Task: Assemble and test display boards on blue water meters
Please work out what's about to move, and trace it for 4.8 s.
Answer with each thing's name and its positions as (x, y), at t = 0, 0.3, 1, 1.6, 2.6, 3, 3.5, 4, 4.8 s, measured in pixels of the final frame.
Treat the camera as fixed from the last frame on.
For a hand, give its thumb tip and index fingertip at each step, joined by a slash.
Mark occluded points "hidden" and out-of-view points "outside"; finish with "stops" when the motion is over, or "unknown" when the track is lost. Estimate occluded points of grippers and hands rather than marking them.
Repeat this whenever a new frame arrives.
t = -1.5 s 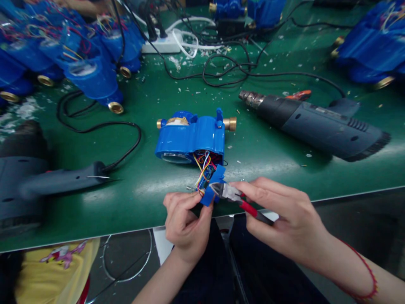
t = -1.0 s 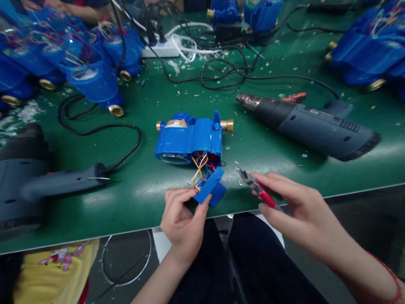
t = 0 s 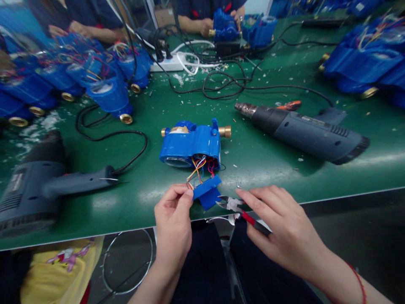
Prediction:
LCD display board in blue holder: (208, 192) (202, 197) (202, 197) (194, 195) (206, 194) stops
red-handled cutting pliers: (243, 213) (242, 215) (247, 220) (242, 207) (226, 215) (225, 210) (226, 217) (226, 213) (223, 212)
left hand: (190, 188)/(192, 196) (171, 195)/(175, 192) (181, 204)/(172, 187) (184, 196)/(183, 195) (201, 206)/(194, 203) (200, 206)/(194, 204) (200, 204)/(193, 201) (217, 217)/(196, 201) (215, 214)/(196, 202)
right hand: (252, 212)/(238, 194) (252, 218)/(237, 197) (257, 220)/(242, 202) (255, 211)/(236, 192) (242, 227)/(225, 202) (236, 217)/(224, 202) (236, 219)/(221, 210) (243, 226)/(224, 196) (245, 227)/(224, 207)

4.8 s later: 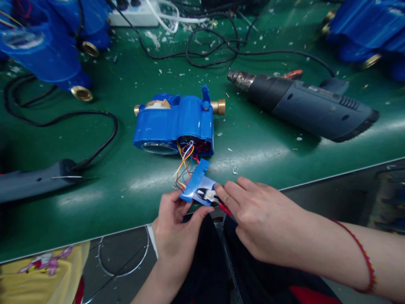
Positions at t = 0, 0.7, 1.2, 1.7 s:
red-handled cutting pliers: (218, 202) (221, 206) (241, 193) (226, 207)
left hand: (209, 205)/(187, 195) (208, 206)/(184, 195) (208, 208)/(181, 189) (195, 194)/(182, 187)
right hand: (243, 216)/(219, 197) (240, 213)/(216, 198) (255, 206)/(230, 181) (241, 220)/(211, 194)

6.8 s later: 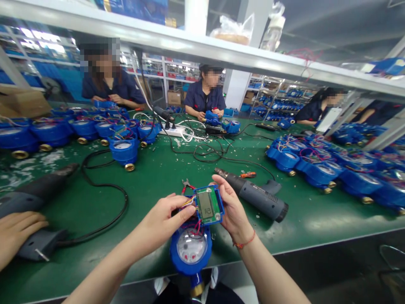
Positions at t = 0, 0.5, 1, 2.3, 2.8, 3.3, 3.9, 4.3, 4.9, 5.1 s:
LCD display board in blue holder: (208, 204) (188, 192) (181, 195) hidden hidden (174, 206) (173, 212) (176, 214) (177, 213) (174, 210)
left hand: (197, 207)/(198, 218) (182, 206)/(189, 206) (182, 217)/(187, 208) unknown
right hand: (219, 185)/(212, 178) (210, 196)/(205, 183) (199, 205)/(201, 201) unknown

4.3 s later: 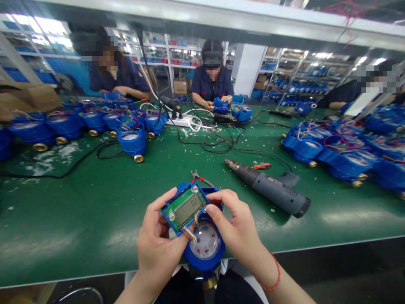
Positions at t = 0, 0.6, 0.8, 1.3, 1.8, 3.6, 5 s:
LCD display board in blue holder: (186, 209) (186, 206) (183, 204) (182, 199) (186, 192) (183, 240) (210, 194)
left hand: (199, 218)/(176, 194) (200, 221)/(181, 190) (198, 221)/(176, 189) (196, 215)/(175, 184) (190, 211)/(180, 176) unknown
right hand: (208, 205)/(206, 204) (210, 200)/(212, 212) (206, 208)/(209, 215) (216, 191)/(205, 194) (204, 199)/(202, 204) (217, 233)/(212, 234) (215, 200)/(207, 201)

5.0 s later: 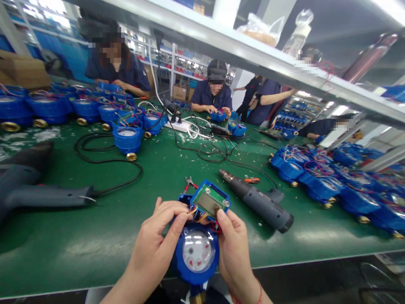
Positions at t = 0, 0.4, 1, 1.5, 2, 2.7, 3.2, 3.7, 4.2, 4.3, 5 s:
blue water meter: (197, 246) (197, 246) (200, 242) (193, 243) (196, 242) (196, 240) (183, 232) (170, 228) (159, 219) stops
LCD display board in blue holder: (210, 202) (200, 202) (215, 194) (221, 195) (224, 196) (227, 195) (222, 195) (212, 204) (210, 211) (210, 211) (216, 212)
left hand: (186, 214)/(191, 222) (197, 223)/(181, 179) (195, 222)/(173, 185) (187, 224)/(168, 207) (195, 221)/(176, 204) (194, 218)/(178, 200) (190, 214)/(175, 186) (181, 215)/(172, 190) (204, 229)/(202, 230) (202, 229)/(202, 230) (197, 225)/(200, 231)
right hand: (215, 209)/(207, 209) (217, 203)/(202, 222) (222, 204)/(211, 197) (226, 207)/(219, 198) (228, 208)/(220, 200) (231, 203)/(222, 200) (226, 201)/(218, 201) (217, 212)/(207, 208) (213, 221)/(207, 214) (212, 222)/(207, 214) (216, 225)/(213, 225)

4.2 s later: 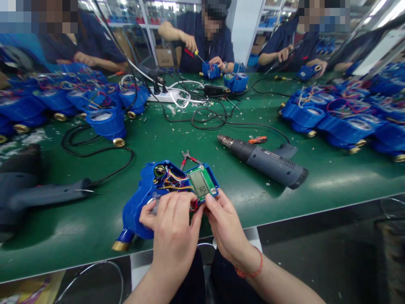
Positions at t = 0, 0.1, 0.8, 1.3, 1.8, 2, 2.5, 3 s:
blue water meter: (144, 201) (144, 201) (144, 201) (171, 204) (170, 198) (169, 199) (174, 202) (165, 200)
LCD display board in blue holder: (202, 182) (202, 183) (211, 183) (210, 180) (209, 185) stops
left hand: (199, 201)/(198, 202) (196, 201)/(197, 202) (190, 199)/(194, 204) (177, 210)/(175, 193) (180, 205)/(180, 181) (183, 205)/(183, 182) (187, 201)/(187, 183) (189, 159)/(188, 159)
right hand: (206, 193)/(201, 187) (205, 193)/(200, 187) (212, 195)/(211, 194) (215, 186)/(214, 186) (217, 215)/(217, 217) (227, 179)/(224, 183) (231, 190)/(225, 190) (303, 154)/(290, 142)

